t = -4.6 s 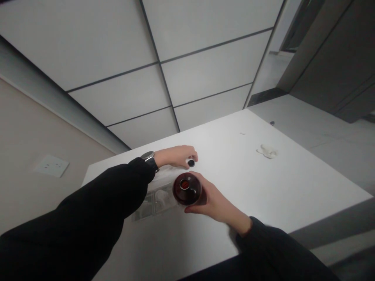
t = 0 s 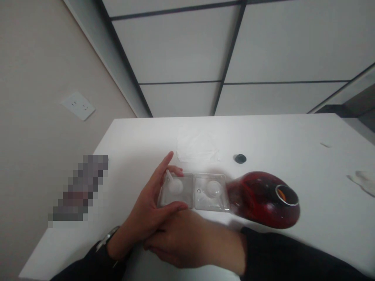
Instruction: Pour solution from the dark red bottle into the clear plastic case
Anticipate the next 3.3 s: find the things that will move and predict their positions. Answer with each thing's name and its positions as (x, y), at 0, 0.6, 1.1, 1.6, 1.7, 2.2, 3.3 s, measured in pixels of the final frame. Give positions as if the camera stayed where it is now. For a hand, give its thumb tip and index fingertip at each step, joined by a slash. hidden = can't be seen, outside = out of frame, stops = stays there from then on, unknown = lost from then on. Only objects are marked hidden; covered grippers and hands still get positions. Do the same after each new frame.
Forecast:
small translucent funnel: (174, 185) (171, 187) (153, 171) (158, 172) (157, 173) (144, 139) (201, 132)
left hand: (185, 202)/(171, 155) (180, 195)/(164, 155) (166, 183)/(148, 140) (170, 184)/(153, 142) (170, 185)/(153, 141) (152, 142)/(139, 120) (214, 193)/(224, 172)
right hand: (146, 246)/(143, 248) (148, 249)/(148, 248) (148, 248)/(147, 247) (149, 248)/(147, 247) (149, 247)/(146, 247) (149, 247)/(146, 245) (148, 246)/(149, 244)

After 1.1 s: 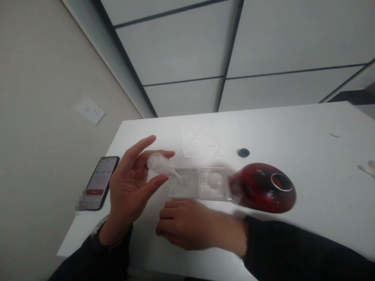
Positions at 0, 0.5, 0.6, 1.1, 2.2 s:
small translucent funnel: (161, 165) (165, 165) (164, 166) (151, 137) (202, 128)
left hand: (172, 175)/(155, 138) (175, 175)/(159, 139) (175, 176)/(159, 139) (158, 140)/(146, 121) (215, 184)/(225, 164)

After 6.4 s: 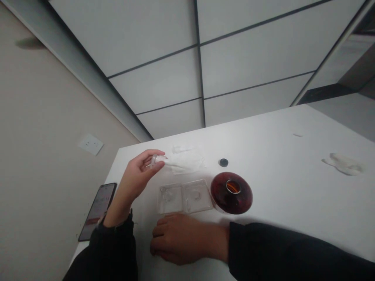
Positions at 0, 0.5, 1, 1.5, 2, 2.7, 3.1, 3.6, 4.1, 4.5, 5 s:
dark red bottle: (231, 193) (231, 193) (231, 193) (231, 193) (231, 193) (231, 193) (231, 193) (228, 186) (236, 214) (215, 256) (207, 245)
clear square bottle: (171, 198) (171, 198) (171, 198) (171, 198) (171, 198) (176, 198) (179, 193) (176, 189) (171, 190) (160, 216) (161, 247)
small translucent funnel: (162, 161) (175, 157) (177, 158) (177, 157) (177, 159) (180, 160) stops
left hand: (167, 162)/(164, 157) (178, 159)/(176, 155) (179, 158)/(175, 156) (178, 159)/(175, 157) (179, 163)/(175, 155) (195, 221)/(187, 179) (188, 205)/(185, 173) (191, 204)/(183, 168) (179, 207)/(164, 173) (167, 235)/(155, 199) outside/(148, 221)
right hand: (155, 254)/(156, 252) (155, 255)/(156, 250) (156, 256)/(158, 250) (154, 255)/(157, 250) (155, 255)/(158, 250) outside (228, 227)/(254, 194) (212, 204)/(228, 169) (215, 236)/(236, 192) outside/(203, 222) outside/(191, 218)

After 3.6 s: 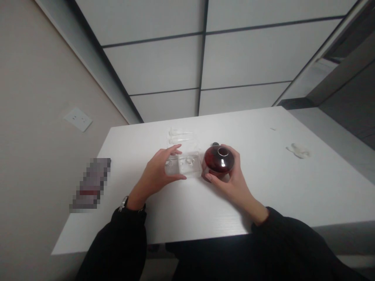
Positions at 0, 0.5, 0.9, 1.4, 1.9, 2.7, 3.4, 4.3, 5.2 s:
dark red bottle: (219, 161) (224, 178) (205, 209) (198, 203) stops
clear square bottle: (172, 165) (166, 167) (158, 185) (163, 201) (161, 206) (160, 209) (161, 209) stops
left hand: (185, 177)/(180, 146) (174, 179)/(161, 151) (165, 197)/(153, 170) (168, 223)/(155, 178) (171, 227)/(168, 173) (175, 234)/(178, 179) (174, 229)/(178, 177) (174, 230)/(180, 177) (173, 231)/(183, 178)
right hand: (204, 175)/(220, 147) (206, 196)/(226, 161) (201, 245)/(197, 186) (194, 241)/(186, 185) (193, 238)/(188, 180) (192, 240)/(186, 186) stops

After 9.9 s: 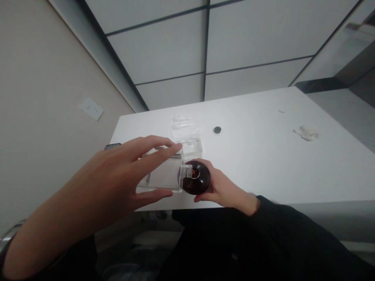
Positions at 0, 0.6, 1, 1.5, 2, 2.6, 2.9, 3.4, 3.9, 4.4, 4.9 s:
clear square bottle: (162, 171) (163, 171) (163, 171) (164, 170) (165, 171) (165, 171) (168, 171) stops
left hand: (174, 190)/(179, 150) (173, 191)/(181, 150) (174, 191)/(181, 152) (171, 187)/(182, 152) (173, 186)/(178, 152) (173, 184)/(181, 161) (177, 189)/(184, 163) (176, 186)/(185, 163) (175, 186)/(189, 162) stops

